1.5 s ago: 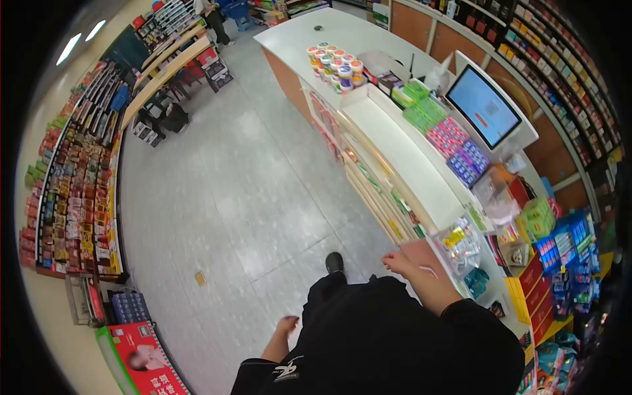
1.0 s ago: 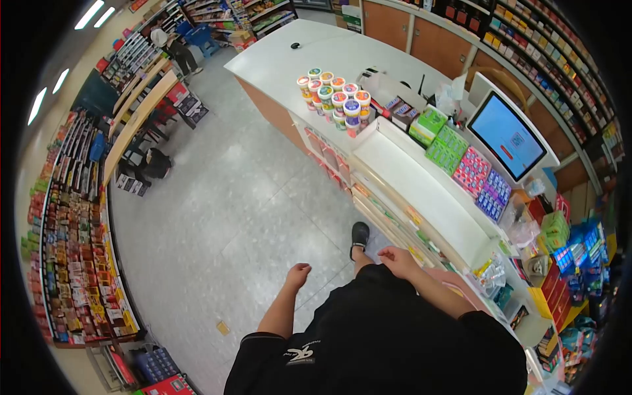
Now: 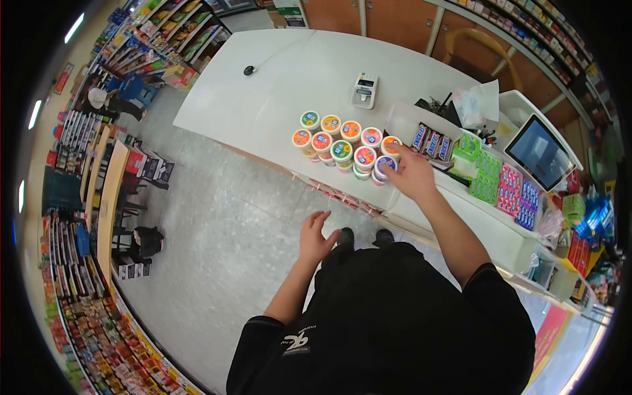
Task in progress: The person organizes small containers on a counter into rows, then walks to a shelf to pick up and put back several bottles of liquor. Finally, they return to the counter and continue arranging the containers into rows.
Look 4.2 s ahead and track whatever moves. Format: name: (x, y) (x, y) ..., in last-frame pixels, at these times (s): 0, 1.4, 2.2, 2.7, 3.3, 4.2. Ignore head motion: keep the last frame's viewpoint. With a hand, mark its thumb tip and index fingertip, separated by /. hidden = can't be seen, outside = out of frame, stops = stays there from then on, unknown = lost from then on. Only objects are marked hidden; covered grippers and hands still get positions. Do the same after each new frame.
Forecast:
purple-lidded gum bottle: (384, 168) (387, 168) (467, 251) (491, 252) (524, 249) (526, 247)
left hand: (337, 233)/(328, 213) (310, 156)/(299, 127) (295, 174)/(280, 160) (299, 174)/(280, 153) (347, 229)/(332, 208) (302, 189)/(285, 172)
right hand: (383, 172)/(388, 146) (376, 179)/(398, 165) (464, 251)/(475, 258) (495, 254)/(499, 261) (522, 249)/(530, 253) (522, 251)/(530, 251)

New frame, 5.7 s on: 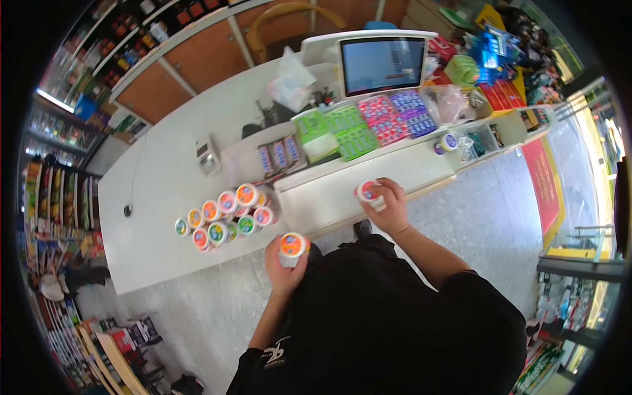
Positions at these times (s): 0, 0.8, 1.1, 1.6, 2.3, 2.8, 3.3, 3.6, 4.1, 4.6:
pink-lidded gum bottle: (370, 194) (438, 146) stops
orange-lidded gum bottle: (291, 248) (418, 159) (423, 152) stops
green-lidded gum bottle: (217, 233) (217, 233) (217, 233) (217, 233) (215, 235) (228, 239) (392, 193) (411, 161) (410, 155) (409, 154)
red-lidded gum bottle: (200, 238) (200, 238) (200, 238) (200, 238) (200, 238) (202, 240) (231, 253) (344, 203) (392, 163) (392, 162)
left hand: (301, 253)/(277, 238) (419, 169)/(414, 153) (422, 163)/(420, 148) (393, 202)/(388, 185) (204, 262)/(191, 257) (212, 241)/(199, 243) (243, 253)/(228, 261) (352, 211)/(344, 203) (397, 172)/(393, 163) (372, 202)/(362, 193)
right hand: (366, 204)/(371, 190) (439, 155)/(445, 145) (436, 154)/(443, 146) (440, 159)/(448, 151) (237, 261)/(212, 240) (241, 246)/(225, 236) (388, 204)/(397, 192) (410, 171)/(416, 156) (410, 166)/(415, 152) (410, 179)/(418, 166)

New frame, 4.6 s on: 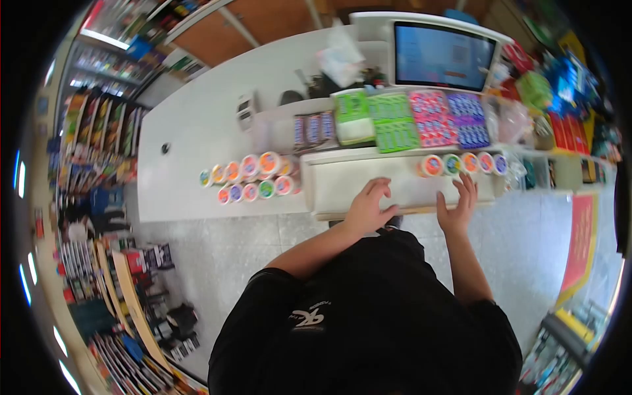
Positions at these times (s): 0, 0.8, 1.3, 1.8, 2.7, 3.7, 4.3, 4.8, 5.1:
green-and-yellow-lidded gum bottle: (205, 178) (205, 178) (205, 178) (205, 178) (252, 227) (386, 208) (380, 200) (388, 209) (400, 213)
purple-lidded gum bottle: (236, 193) (236, 193) (236, 193) (236, 193) (236, 193) (236, 193) (236, 193) (239, 208) (264, 229)
left hand: (392, 205)/(384, 193) (228, 195)/(206, 174) (238, 187)/(225, 159) (216, 195)/(197, 171) (255, 239)/(246, 213) (237, 185)/(221, 157) (241, 205)/(227, 187) (245, 213)/(228, 206) (272, 237)/(255, 222)
right hand: (441, 193)/(454, 183) (272, 186)/(261, 162) (265, 186)/(255, 165) (249, 181)/(236, 158) (278, 251)/(274, 222) (378, 218)/(388, 190) (371, 209)/(379, 181) (380, 217)/(389, 191) (393, 221)/(403, 195)

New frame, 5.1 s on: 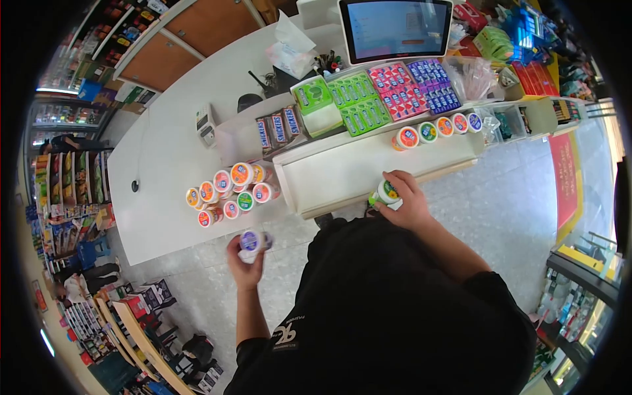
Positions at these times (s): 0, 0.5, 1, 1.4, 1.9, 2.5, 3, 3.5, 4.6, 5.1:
green-and-yellow-lidded gum bottle: (386, 193) (405, 188) (378, 164) (366, 148) (362, 151) (368, 148) stops
purple-lidded gum bottle: (253, 243) (384, 148) (388, 144) stops
orange-lidded gum bottle: (242, 175) (242, 175) (242, 175) (242, 175) (242, 175) (242, 177) (305, 181) (337, 158) (341, 155) (341, 155)
orange-lidded gum bottle: (207, 191) (207, 191) (207, 191) (207, 191) (207, 191) (209, 191) (209, 221) (269, 226) (223, 254) (226, 240)
pink-lidded gum bottle: (263, 193) (263, 193) (263, 193) (263, 193) (263, 193) (263, 193) (263, 193) (263, 193) (298, 180) (313, 170)
left hand: (263, 248)/(242, 238) (389, 162)/(379, 140) (349, 187)/(335, 167) (267, 231)/(248, 221) (219, 234)/(203, 226) (218, 201)/(199, 183) (219, 225)/(197, 213) (280, 237)/(259, 216) (232, 256)/(217, 249) (234, 244)/(219, 234)
right hand: (382, 203)/(386, 174) (402, 199)/(408, 168) (377, 177)/(378, 148) (364, 162)/(359, 137) (358, 164)/(356, 140) (248, 193)/(236, 177) (307, 195)/(307, 188) (340, 171)/(339, 162) (292, 196)/(291, 183) (301, 180)/(301, 167)

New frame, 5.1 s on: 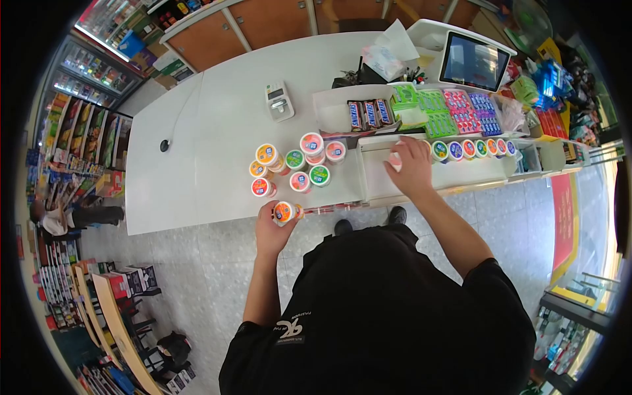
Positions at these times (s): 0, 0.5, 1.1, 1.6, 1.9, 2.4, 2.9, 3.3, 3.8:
orange-lidded gum bottle: (285, 212) (284, 236) (287, 231) (279, 248) (310, 225) (379, 190) (389, 172) stops
yellow-lidded gum bottle: (268, 155) (268, 155) (266, 154) (350, 174) (383, 153) stops
left hand: (296, 218)/(280, 203) (297, 239)/(277, 229) (300, 235)/(281, 223) (287, 254)/(270, 240) (315, 237)/(304, 215) (381, 203)/(381, 174) (389, 184)/(388, 162) (345, 192)/(337, 178) (273, 188)/(257, 184)
right hand: (392, 161)/(398, 148) (319, 158)/(302, 141) (280, 180)/(263, 161) (355, 188)/(351, 166) (382, 163)/(384, 148) (404, 178)/(408, 165) (412, 197)/(414, 182) (352, 198)/(344, 185) (330, 232)/(321, 222)

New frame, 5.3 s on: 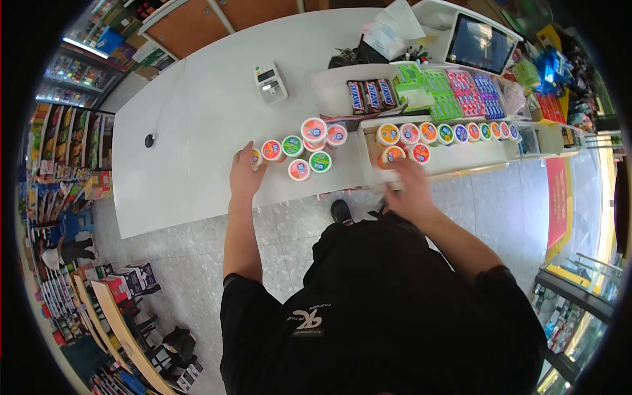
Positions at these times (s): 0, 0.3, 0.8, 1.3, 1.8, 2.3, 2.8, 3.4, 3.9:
yellow-lidded gum bottle: (254, 157) (253, 166) (295, 210) (421, 189) (439, 158) (434, 152) stops
green-lidded gum bottle: (320, 162) (319, 161) (347, 185) (445, 196) (478, 177) (465, 162) (449, 155) (453, 157) (448, 188)
left hand: (264, 167)/(250, 143) (261, 172)/(243, 155) (305, 218)/(288, 196) (424, 205)/(430, 177) (441, 169)/(446, 148) (450, 188)/(455, 173) (426, 206)/(428, 193) (340, 215)/(337, 205) (313, 179)/(289, 162)
right hand: (389, 186)/(388, 164) (326, 174)/(329, 154) (350, 196)/(354, 171) (443, 207)/(456, 188) (477, 188)/(485, 168) (468, 173)/(471, 150) (457, 169)/(459, 156) (449, 168)/(458, 151) (442, 197)/(459, 181)

